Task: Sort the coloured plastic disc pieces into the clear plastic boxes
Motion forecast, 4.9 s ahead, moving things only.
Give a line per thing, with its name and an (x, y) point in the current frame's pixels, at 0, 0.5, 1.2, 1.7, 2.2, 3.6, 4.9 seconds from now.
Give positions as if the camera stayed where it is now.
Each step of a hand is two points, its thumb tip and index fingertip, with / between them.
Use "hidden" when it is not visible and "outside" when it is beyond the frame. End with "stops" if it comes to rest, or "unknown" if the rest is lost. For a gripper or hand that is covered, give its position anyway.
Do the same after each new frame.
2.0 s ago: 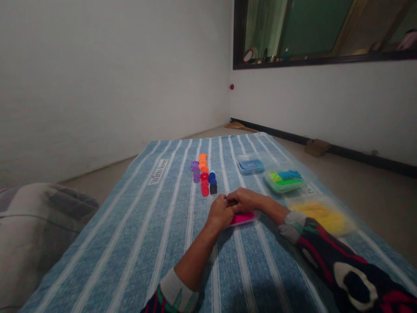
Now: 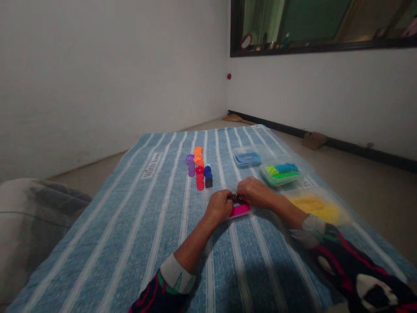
left hand: (230, 202)/(236, 203) (233, 202)/(233, 203) (226, 202)/(231, 202) (193, 188)/(196, 187) (183, 181)/(182, 174) (192, 175)/(188, 167) (191, 174)/(185, 167)
right hand: (239, 198)/(241, 199) (239, 201)/(240, 201) (236, 202)/(237, 201) (232, 193)/(231, 192) (238, 170)/(238, 175) (235, 173)/(236, 179) unknown

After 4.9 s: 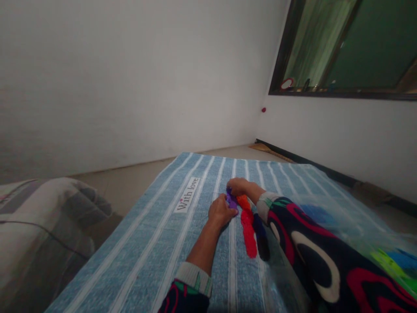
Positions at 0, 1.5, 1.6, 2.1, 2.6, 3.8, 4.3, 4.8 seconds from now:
stack of purple plastic discs: (231, 200) (232, 200) (232, 200) (234, 194) (241, 199) hidden hidden hidden
left hand: (236, 212)/(228, 200) (236, 209)/(231, 193) (236, 208)/(232, 193) (239, 203)/(232, 194) (245, 207)/(237, 198) (305, 288)/(290, 268) (305, 286)/(287, 268) (306, 290)/(286, 271)

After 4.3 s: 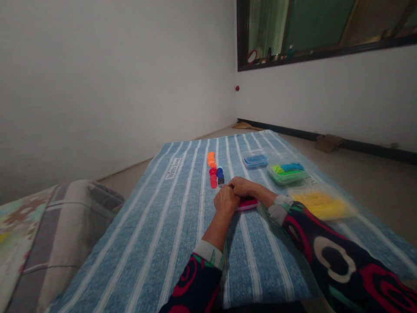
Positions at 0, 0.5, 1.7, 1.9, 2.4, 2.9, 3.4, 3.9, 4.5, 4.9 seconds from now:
left hand: (234, 193)/(229, 190) (234, 195)/(228, 191) (223, 196)/(227, 192) (224, 197)/(227, 191) (223, 198)/(227, 191) (222, 197)/(227, 195) (243, 195)/(243, 193) (243, 193)/(240, 194) (241, 194)/(240, 191) (221, 183)/(223, 184)
right hand: (236, 193)/(229, 196) (236, 194)/(231, 198) (236, 198)/(230, 198) (235, 198)/(229, 197) (237, 193)/(229, 190) (252, 189)/(244, 185) (247, 193)/(248, 195) (245, 194)/(245, 196) (257, 187)/(252, 185) (256, 195)/(252, 190)

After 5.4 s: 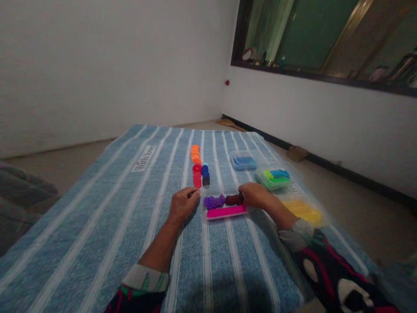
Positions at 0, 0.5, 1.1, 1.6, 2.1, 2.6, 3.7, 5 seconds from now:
clear plastic box with pink discs: (225, 204) (224, 206) (223, 205) (223, 202) (226, 201) (227, 201) (236, 183) hidden
left hand: (199, 192)/(201, 192) (200, 195)/(202, 200) (200, 195)/(204, 200) (201, 193)/(203, 194) (200, 191)/(199, 199) (207, 193)/(201, 204) (216, 180)/(214, 190) unknown
right hand: (244, 199)/(242, 196) (244, 199)/(241, 196) (243, 199)/(239, 191) (240, 197)/(241, 194) (242, 203)/(242, 191) (245, 206)/(248, 194) (300, 171)/(295, 170) unknown

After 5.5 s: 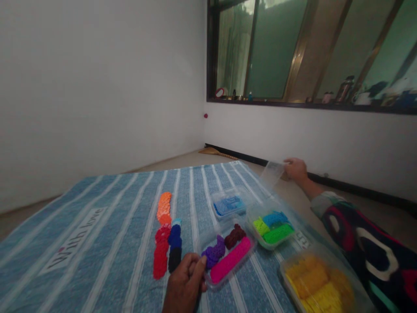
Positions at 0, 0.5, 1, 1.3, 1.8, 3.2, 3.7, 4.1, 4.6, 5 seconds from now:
clear plastic box with pink discs: (226, 252) (219, 268) (228, 254) (229, 253) (228, 250) (217, 269) (216, 274) (218, 269) (221, 264) (226, 261)
clear plastic lid: (273, 174) (223, 219) (225, 246) (226, 245) (226, 242) (216, 262) (215, 268) (217, 263) (221, 258) (225, 256)
left hand: (208, 256)/(205, 271) (202, 255)/(204, 276) (199, 256)/(199, 277) (206, 257)/(202, 277) (207, 259)/(201, 273) (197, 274)/(194, 296) (194, 285)/(190, 312) (200, 277)/(194, 306) (206, 273)/(200, 293) (216, 268)/(206, 287)
right hand: (287, 165)/(284, 162) (213, 266)/(222, 265) outside/(209, 307) (210, 306)/(208, 302) (202, 304)/(201, 302) (239, 275)/(235, 260) (243, 250)/(246, 248) (247, 238)/(246, 242) (233, 264)/(232, 269) outside

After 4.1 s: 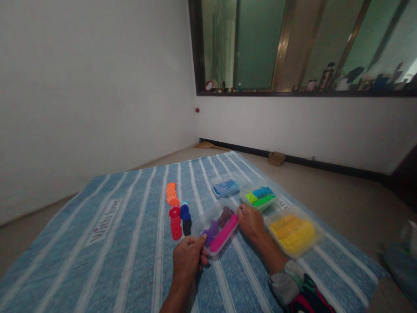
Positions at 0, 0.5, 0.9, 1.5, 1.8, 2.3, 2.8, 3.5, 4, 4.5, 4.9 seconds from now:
clear plastic box with pink discs: (219, 230) (221, 224) (224, 221) stops
clear plastic lid: (218, 226) (220, 221) (223, 217) stops
left hand: (206, 233)/(204, 249) (210, 229)/(207, 242) (217, 225)/(211, 239) (215, 226)/(213, 241) (214, 228)/(215, 241) (214, 231)/(214, 244) (211, 231)/(212, 246) (206, 231)/(208, 245) (207, 230)/(209, 244) (205, 228)/(206, 239) (204, 228)/(202, 232)
right hand: (240, 208)/(239, 212) (229, 222)/(229, 227) (210, 256)/(210, 265) (208, 261)/(206, 269) (207, 263)/(204, 269) (209, 265)/(205, 268) (209, 268)/(206, 271) (207, 269)/(206, 277) (207, 268)/(206, 275) (205, 267)/(202, 268) (206, 266)/(204, 270)

